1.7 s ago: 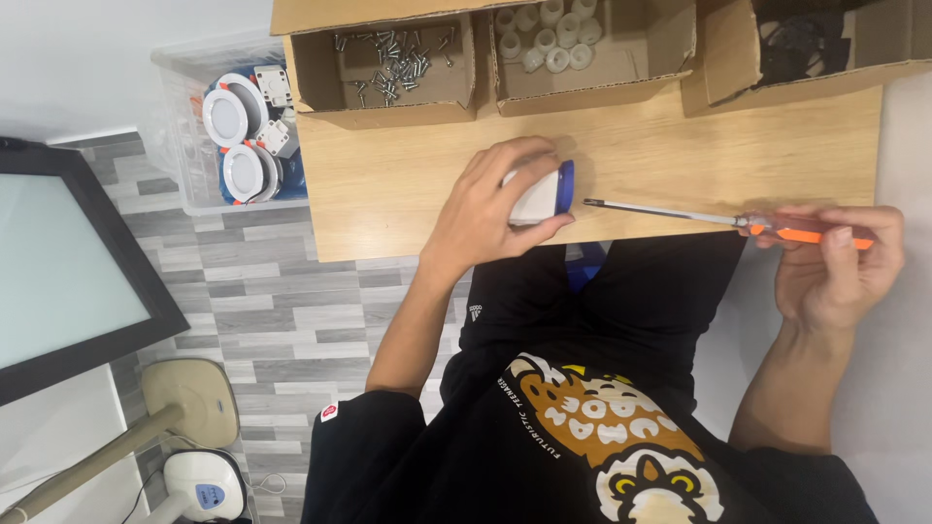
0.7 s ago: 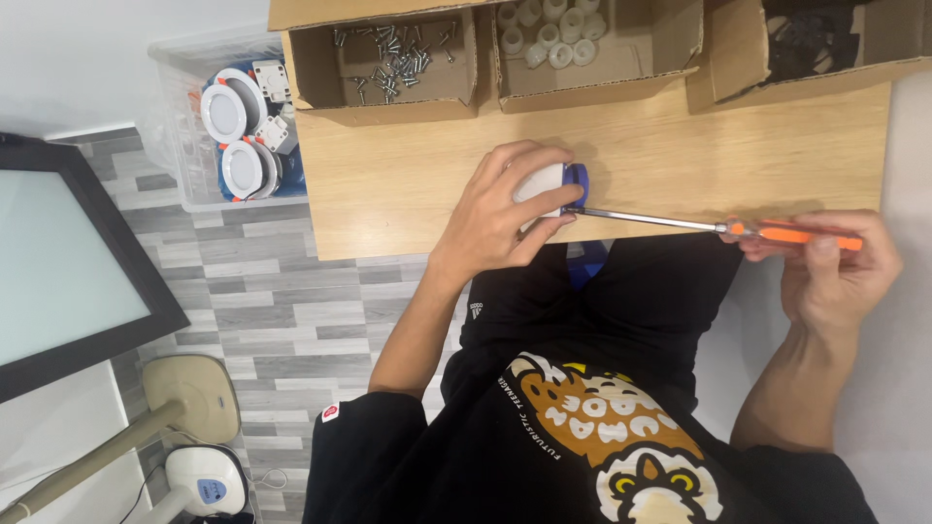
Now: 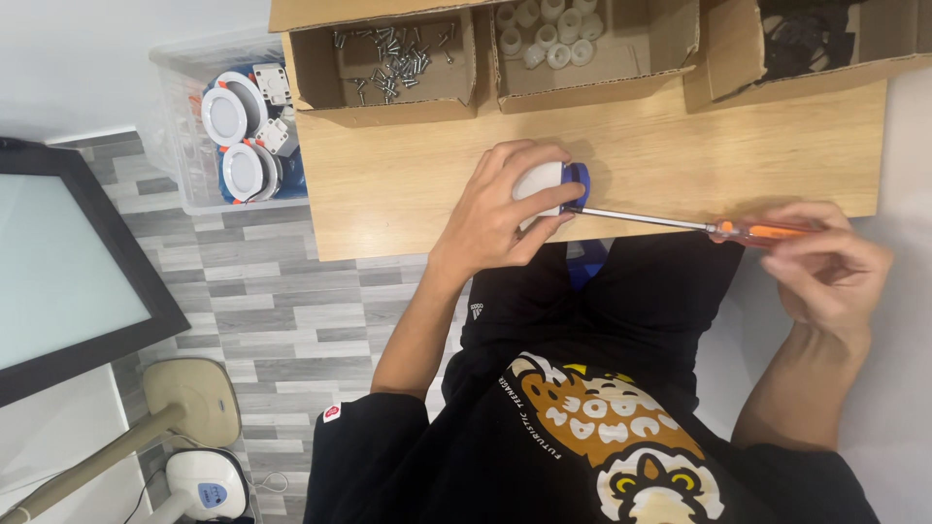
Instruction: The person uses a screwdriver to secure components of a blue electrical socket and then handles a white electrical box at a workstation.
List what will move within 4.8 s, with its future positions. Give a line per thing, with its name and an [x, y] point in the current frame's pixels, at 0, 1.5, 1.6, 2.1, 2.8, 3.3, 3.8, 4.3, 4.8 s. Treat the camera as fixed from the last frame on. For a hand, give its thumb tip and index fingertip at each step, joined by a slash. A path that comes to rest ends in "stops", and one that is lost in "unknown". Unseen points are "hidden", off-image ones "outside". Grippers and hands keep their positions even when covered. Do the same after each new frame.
right hand: [765, 263]/[779, 253] [784, 255]/[774, 209] [792, 216]/[768, 217] [760, 252]/[786, 222] [798, 232]/[777, 207] [760, 240]/[792, 219] [761, 244]/[797, 212] [772, 228]/[789, 212] [767, 236]/[781, 219]

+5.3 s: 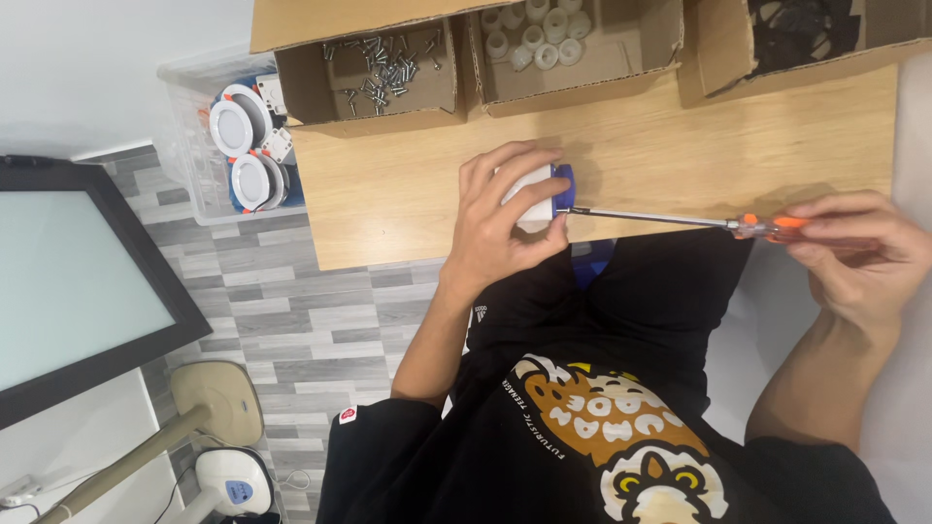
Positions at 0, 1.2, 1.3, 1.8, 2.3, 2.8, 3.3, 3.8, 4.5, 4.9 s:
orange-handled screwdriver: [728, 224] [763, 205] [764, 198] [738, 219] [714, 225] [704, 224] [696, 228] stops
blue socket with flip lid: [564, 186] [563, 188] [563, 188] [551, 188] [544, 192] [546, 190] [550, 191] stops
left hand: [563, 206]/[562, 190] [500, 147]/[490, 131] [552, 201]/[535, 154] [564, 221]/[542, 185] [554, 223]/[550, 188] [551, 222]/[551, 199] [544, 220]/[556, 197] stops
right hand: [791, 244]/[813, 228] [840, 236]/[832, 201] [847, 230]/[864, 194] [819, 242]/[837, 215] [790, 242]/[808, 219] [790, 230]/[783, 202] [743, 257]/[770, 249] [762, 238]/[767, 216] [755, 229]/[758, 216] [782, 210]/[745, 210]

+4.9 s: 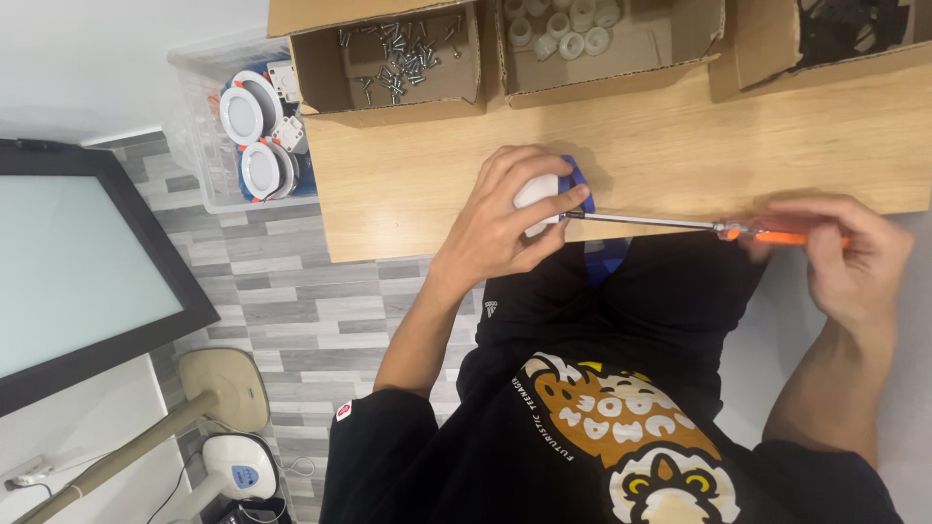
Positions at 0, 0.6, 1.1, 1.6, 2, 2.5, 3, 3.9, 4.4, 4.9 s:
orange-handled screwdriver: [714, 226] [717, 223] [716, 223] [716, 222] [718, 221] [731, 233] [755, 273] [803, 254] [742, 226] [720, 215]
blue socket with flip lid: [577, 185] [576, 186] [574, 186] [576, 186] [576, 188] [578, 194] [577, 208] [576, 216] [579, 196] [591, 208]
white electrical box: [536, 199] [535, 200] [534, 200] [535, 201] [537, 202] [540, 203] [544, 218] [538, 224] [550, 194] [571, 202]
left hand: [566, 213]/[584, 192] [559, 215]/[581, 195] [559, 213]/[581, 195] [564, 210]/[582, 196] [572, 212]/[583, 200] [570, 220]/[589, 209] [578, 228]/[581, 226] [443, 112]/[425, 121] [592, 222]/[588, 157] [618, 233]/[615, 155]
right hand: [813, 210]/[773, 208] [764, 243]/[796, 215] [769, 238]/[797, 216] [782, 231]/[801, 217] [777, 239]/[801, 236] [810, 210]/[796, 217] [806, 258]/[817, 266] [856, 239]/[858, 244] [786, 199]/[805, 187] [740, 197]/[751, 187]

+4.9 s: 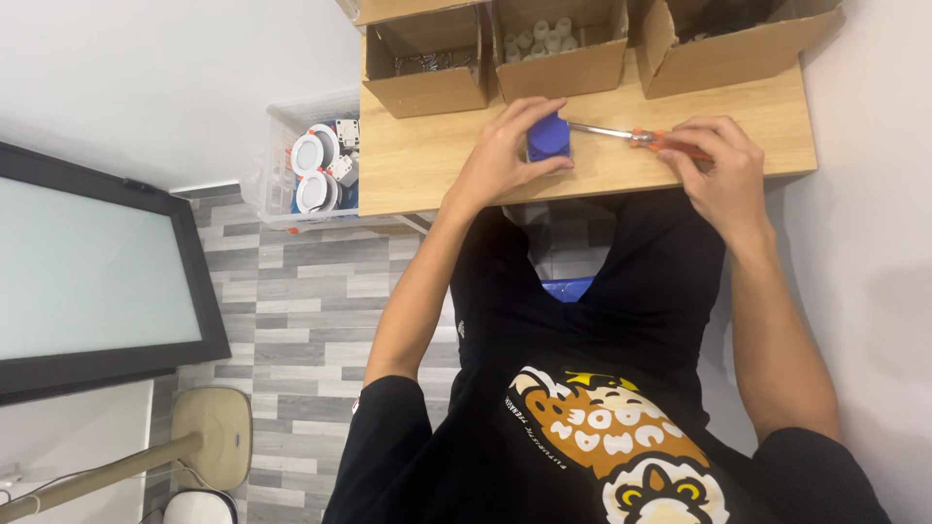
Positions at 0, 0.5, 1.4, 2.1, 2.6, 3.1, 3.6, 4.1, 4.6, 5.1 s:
orange-handled screwdriver: [638, 137] [627, 141] [630, 127] [622, 115] [637, 83] outside outside outside outside outside
blue socket with flip lid: [549, 138] [554, 144] [522, 92] [327, 75] outside outside outside outside outside outside
left hand: [572, 167]/[565, 102] [577, 181]/[562, 135] [552, 128]/[512, 71] [369, 110]/[309, 67] outside outside outside outside outside outside
right hand: [663, 147]/[667, 135] [632, 137]/[635, 121] [711, 51]/[709, 49] [601, 130]/[602, 110] [647, 110]/[628, 86] outside outside outside outside outside

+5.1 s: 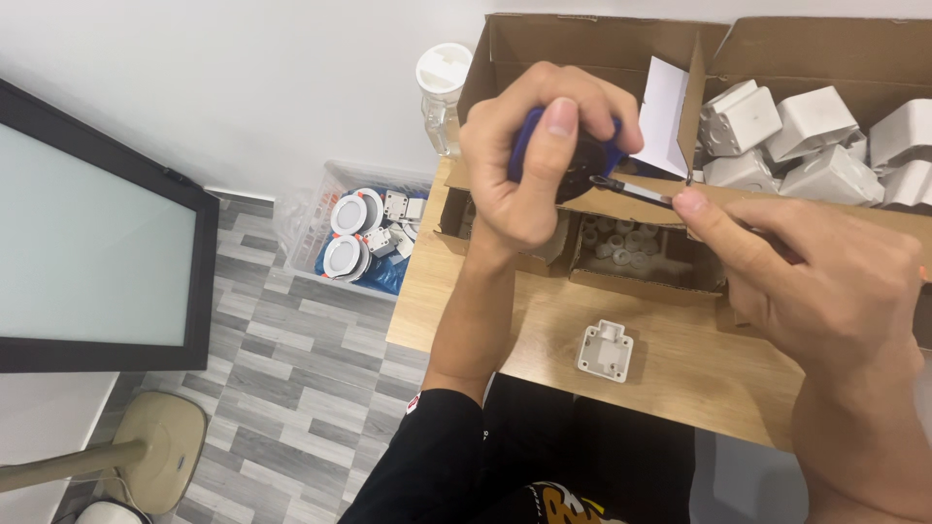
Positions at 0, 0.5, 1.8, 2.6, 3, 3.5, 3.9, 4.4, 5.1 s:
orange-handled screwdriver: [757, 233] [769, 202] [777, 241] [767, 217] [806, 223] [926, 243] outside outside [829, 266]
blue socket with flip lid: [568, 153] [613, 129] [587, 157] [612, 119] [594, 95] [560, 57] [568, 73] [716, 130] [765, 160]
left hand: [567, 104]/[606, 133] [619, 71]/[645, 118] [572, 102]/[617, 134] [607, 62]/[635, 102] [550, 63]/[600, 54] [516, 83]/outside [511, 108]/outside [690, 209]/[772, 46] [749, 164]/[827, 91]
right hand: [756, 187]/[686, 192] [756, 198]/[693, 181] [776, 204]/[691, 209] [720, 177]/[679, 176] [735, 175]/[727, 175] [860, 227]/[874, 184] [865, 251]/[882, 205] [838, 233]/[887, 166] [764, 194]/[747, 194]

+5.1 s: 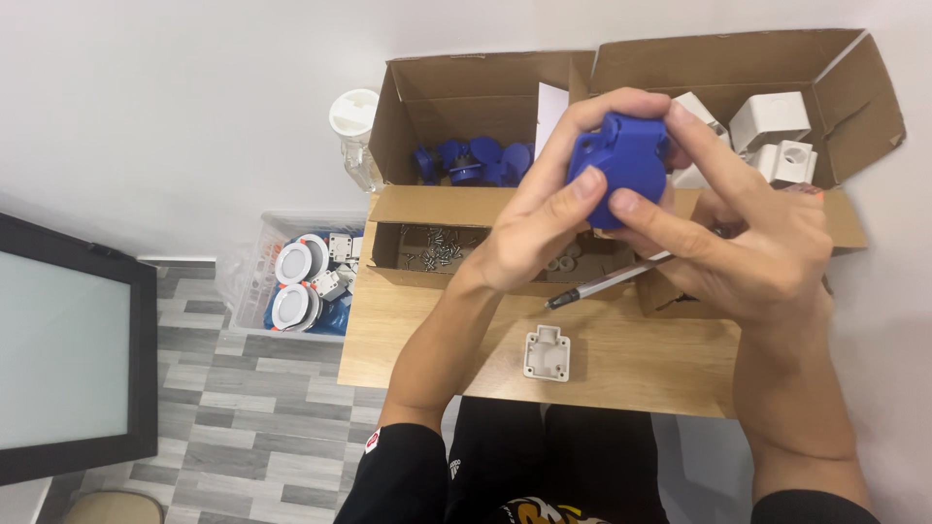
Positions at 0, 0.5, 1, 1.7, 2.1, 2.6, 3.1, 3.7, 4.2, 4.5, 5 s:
orange-handled screwdriver: [677, 253] [702, 249] [744, 234] [762, 177] [686, 260] [695, 269] [693, 266] [770, 227] [699, 292] [694, 316] [744, 254]
blue socket with flip lid: [622, 169] [623, 181] [621, 194] [617, 181] [601, 192] [605, 200] [604, 197] [604, 193] [606, 210] [606, 224] [604, 188]
left hand: [598, 176]/[654, 108] [581, 173]/[650, 122] [570, 152]/[644, 119] [561, 142]/[658, 127] [558, 142]/[651, 125] [570, 169]/[664, 130] [571, 170]/[661, 127] [534, 147]/[657, 138] [553, 178]/[649, 113] [568, 219]/[644, 145] [613, 227]/[626, 125]
right hand: [634, 197]/[618, 199] [615, 215]/[672, 161] [630, 259]/[670, 155] [754, 146]/[667, 158] [606, 258]/[642, 165] [599, 243]/[648, 184] [592, 240]/[644, 180] [741, 179]/[696, 176] [625, 265]/[652, 205] [593, 258]/[638, 234] [688, 200]/[690, 137]

